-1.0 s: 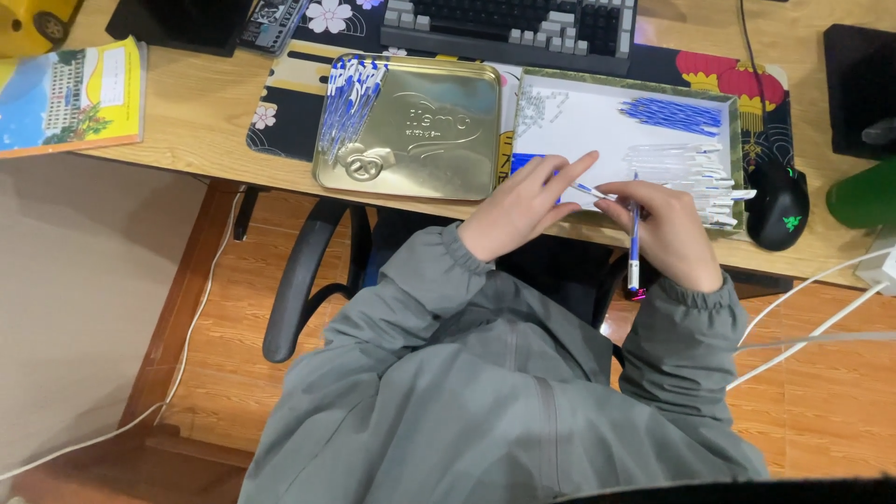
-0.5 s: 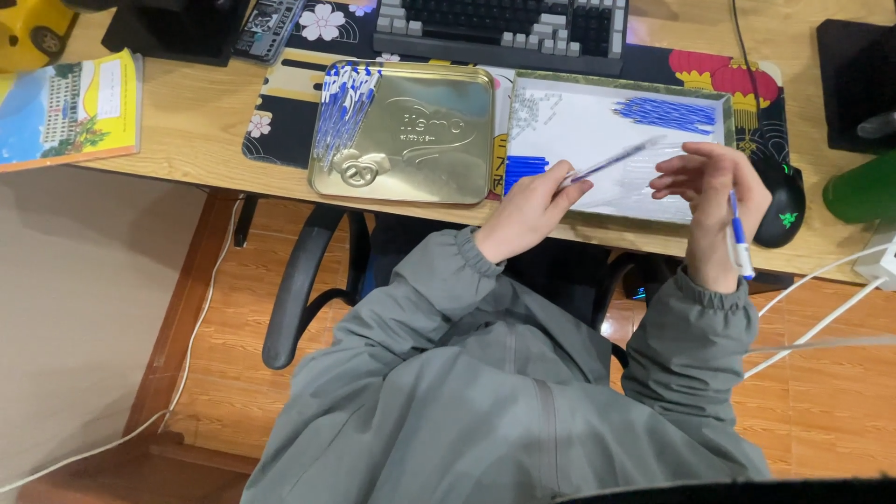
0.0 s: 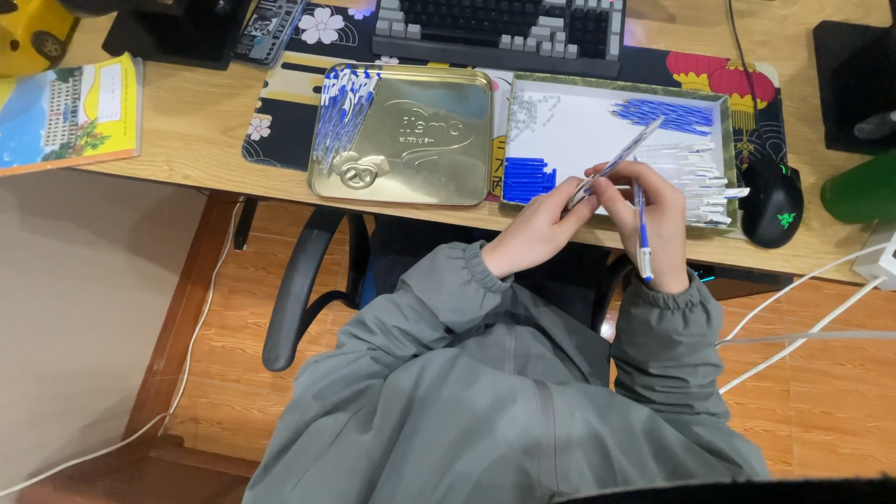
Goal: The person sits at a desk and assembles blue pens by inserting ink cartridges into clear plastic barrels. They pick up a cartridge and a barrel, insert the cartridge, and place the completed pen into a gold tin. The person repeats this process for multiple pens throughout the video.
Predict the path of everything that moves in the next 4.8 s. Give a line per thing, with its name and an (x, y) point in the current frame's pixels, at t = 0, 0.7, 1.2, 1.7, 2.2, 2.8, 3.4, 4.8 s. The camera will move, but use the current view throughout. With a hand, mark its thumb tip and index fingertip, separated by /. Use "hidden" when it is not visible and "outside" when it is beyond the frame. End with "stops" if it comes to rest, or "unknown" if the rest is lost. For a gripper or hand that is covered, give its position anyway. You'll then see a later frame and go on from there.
blue and white pen: (643, 235) (721, 250) (717, 225) (710, 223) (733, 214) (686, 196) (552, 209) (529, 279)
clear pen barrel: (619, 158) (749, 154) (703, 144) hidden hidden hidden hidden hidden
blue ink cartridge: (605, 171) (634, 197) (597, 189) (584, 181) (584, 182) (568, 193) (521, 149) hidden
left hand: (592, 205)/(597, 198) (591, 217)/(609, 206) (572, 210)/(587, 199) (565, 206)/(579, 193) (563, 207)/(576, 191) (546, 219)/(556, 201) (514, 182)/(518, 173) (417, 256)/(404, 268)
right hand: (593, 179)/(596, 169) (697, 164)/(700, 167) (703, 170)/(708, 164) (736, 205)/(696, 180) (725, 151)/(713, 149) (625, 127)/(614, 141) (508, 161)/(505, 153) (494, 249)/(500, 237)

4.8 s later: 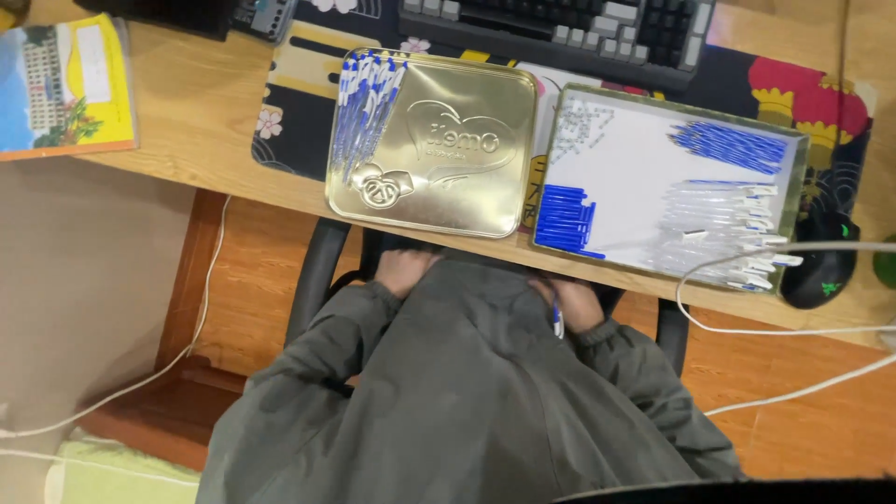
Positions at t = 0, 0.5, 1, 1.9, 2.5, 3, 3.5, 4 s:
blue and white pen: (556, 316) (536, 325) (577, 371) (618, 360) (642, 374) (624, 383) (621, 391) (605, 369)
blue and white pen: hidden hidden (414, 126) (563, 297) (557, 299) (558, 307) (564, 321) (564, 304)
left hand: (439, 258)/(425, 265) (413, 155)/(411, 144) (406, 157)/(401, 134) (564, 301)/(580, 277) (548, 294)/(545, 264) (552, 302)/(551, 278) (562, 313)/(558, 289) (546, 304)/(552, 287)
right hand: (524, 279)/(530, 263) (507, 302)/(494, 292) (543, 347)/(523, 345) (592, 323)/(586, 274) (583, 323)/(584, 313) (571, 326)/(573, 316) (616, 338)/(599, 308) (573, 313)/(574, 305)

